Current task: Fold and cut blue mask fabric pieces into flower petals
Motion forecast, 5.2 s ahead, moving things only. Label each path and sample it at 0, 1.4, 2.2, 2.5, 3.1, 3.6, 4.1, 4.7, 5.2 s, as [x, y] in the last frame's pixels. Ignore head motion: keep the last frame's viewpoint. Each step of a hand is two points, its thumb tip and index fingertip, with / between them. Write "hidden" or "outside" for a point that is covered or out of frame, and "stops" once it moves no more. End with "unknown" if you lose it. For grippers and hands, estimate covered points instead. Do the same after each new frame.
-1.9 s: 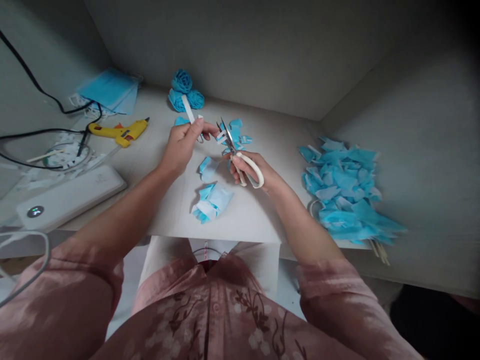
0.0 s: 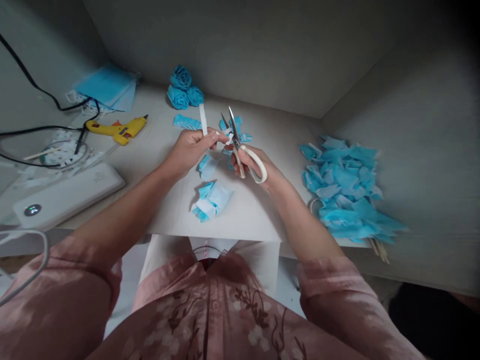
white-handled scissors: [240, 150] [242, 169] [241, 167] [243, 164] [244, 161] [240, 166] [242, 164] [248, 160] [234, 169]
thin roll of white tape: [209, 135] [208, 139] [212, 150] [213, 146] [216, 133] [215, 135] [215, 141] [212, 138] [213, 138]
left hand: [220, 132]/[224, 144] [193, 107]/[228, 135] [216, 142]/[234, 150] [216, 141]/[232, 149] [211, 142]/[228, 133] [208, 140]/[230, 129] [214, 146]/[234, 136] [201, 123]/[225, 131] [219, 134]/[224, 146]
right hand: [234, 147]/[227, 154] [247, 162]/[224, 180] [248, 159]/[223, 178] [250, 156]/[226, 175] [257, 153]/[225, 172] [247, 166]/[222, 178] [246, 159]/[222, 174] [255, 157]/[232, 174] [232, 175]/[219, 180]

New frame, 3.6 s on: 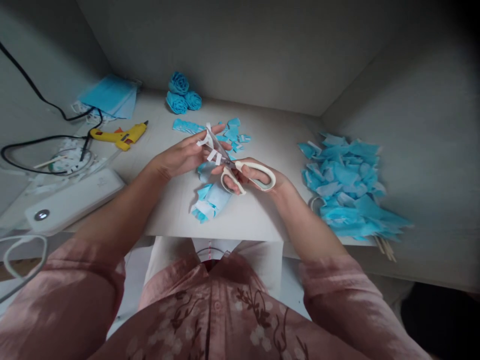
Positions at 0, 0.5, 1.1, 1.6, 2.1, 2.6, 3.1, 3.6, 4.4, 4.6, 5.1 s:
white-handled scissors: [235, 167] [238, 165] [243, 161] [230, 170] [243, 157] [245, 156] [238, 164] [237, 163] [234, 168] [231, 169] [267, 125]
left hand: [203, 143]/[226, 132] [209, 149]/[230, 138] [196, 127]/[220, 133] [214, 137]/[220, 148] [204, 122]/[214, 134] [206, 138]/[214, 129] [207, 137]/[217, 135] [214, 142]/[220, 146] [205, 129]/[210, 146] [209, 139]/[210, 150] [212, 128]/[210, 145]
right hand: [242, 167]/[219, 179] [241, 159]/[219, 175] [249, 157]/[229, 175] [227, 176]/[217, 181] [246, 166]/[224, 167] [254, 150]/[232, 168] [242, 159]/[226, 177] [239, 159]/[227, 176] [233, 170]/[224, 183] [230, 173]/[224, 185] [255, 147]/[249, 130]

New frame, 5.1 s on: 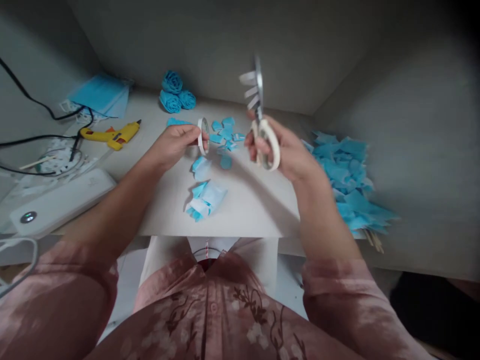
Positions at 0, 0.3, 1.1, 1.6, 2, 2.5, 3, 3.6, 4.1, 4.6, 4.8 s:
white-handled scissors: [261, 122] [320, 135] [264, 174] stops
thin roll of white tape: [203, 136] [258, 138] [264, 153] stops
small blue and white mask fabric square: [200, 167] [200, 167] [200, 167] [200, 167] [200, 167] [201, 168] [198, 155] [202, 153] [204, 158] [199, 152] [193, 144]
left hand: [206, 126]/[205, 143] [252, 148]/[248, 154] [188, 134]/[193, 140] [180, 133]/[186, 139] [183, 140]/[189, 147] [199, 159]/[197, 159] [199, 147]/[189, 145] [206, 154]/[198, 164] [205, 159]/[195, 168] [201, 153]/[194, 164] [198, 147]/[192, 158]
right hand: [249, 143]/[243, 127] [347, 123]/[303, 133] [274, 168]/[270, 177] [234, 254]/[237, 250] [233, 253]/[234, 245] [231, 255]/[231, 251] [233, 186]/[228, 178] [208, 146]/[210, 126] [216, 142]/[219, 149] [222, 140]/[219, 126] [230, 134]/[219, 145]

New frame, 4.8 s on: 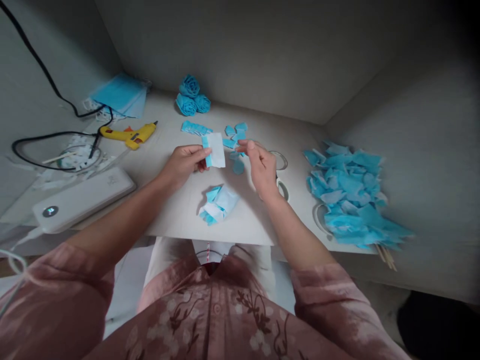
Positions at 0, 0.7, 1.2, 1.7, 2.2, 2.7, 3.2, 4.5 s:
small blue and white mask fabric square: [214, 150] [209, 144] [216, 149] [219, 150] [220, 154] [226, 153] [224, 168] [222, 167]
left hand: [214, 151]/[207, 162] [211, 146]/[204, 155] [220, 154]/[213, 162] [224, 161]/[221, 168] [221, 164]/[217, 171] [220, 159]/[217, 168] [223, 166]/[215, 174] [220, 160]/[216, 164]
right hand: [248, 141]/[234, 151] [235, 149]/[233, 146] [218, 167]/[218, 160] [223, 158]/[226, 162] [223, 160]/[225, 139] [221, 160]/[224, 140] [224, 158]/[226, 158] [232, 149]/[224, 147]

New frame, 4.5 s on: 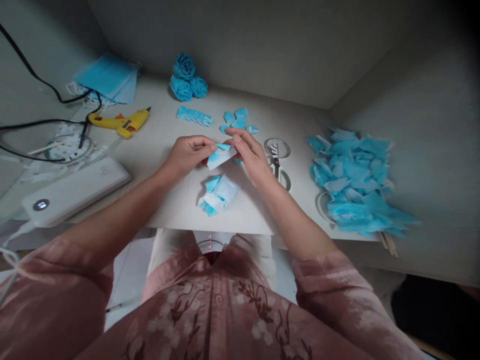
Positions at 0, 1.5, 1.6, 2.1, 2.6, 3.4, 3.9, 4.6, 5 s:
small blue and white mask fabric square: [221, 155] [219, 153] [219, 152] [219, 154] [216, 158] [222, 154] [224, 151] [215, 141] [219, 142]
right hand: [231, 135]/[223, 133] [227, 149]/[223, 147] [228, 151]/[223, 148] [228, 152]/[221, 151] [226, 149]/[220, 149] [218, 151]/[218, 130] [220, 148]/[221, 128] [219, 154]/[218, 134] [218, 155]/[217, 154]

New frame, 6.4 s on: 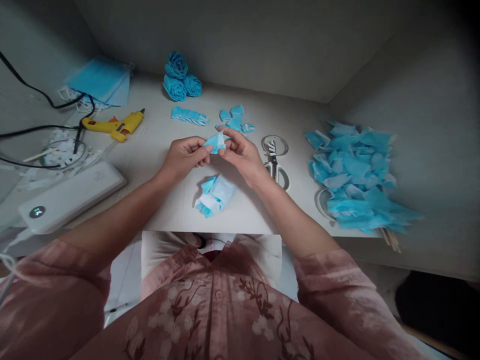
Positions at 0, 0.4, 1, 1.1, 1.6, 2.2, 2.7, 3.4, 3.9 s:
small blue and white mask fabric square: [216, 143] [214, 144] [215, 152] [215, 154] [217, 155] [215, 152] [217, 154] [212, 145] [214, 145]
left hand: [216, 149]/[208, 154] [217, 153]/[211, 155] [217, 158]/[209, 161] [217, 160]/[210, 163] [219, 160]/[211, 162] [219, 158]/[210, 164] [221, 159]/[213, 163] [215, 149]/[207, 156] [216, 151]/[208, 156]
right hand: [215, 149]/[215, 129] [213, 150]/[211, 134] [216, 147]/[214, 138] [214, 150]/[215, 143] [217, 144]/[216, 140] [217, 146]/[219, 122] [219, 150]/[218, 120] [216, 149]/[216, 124] [220, 145]/[223, 118]

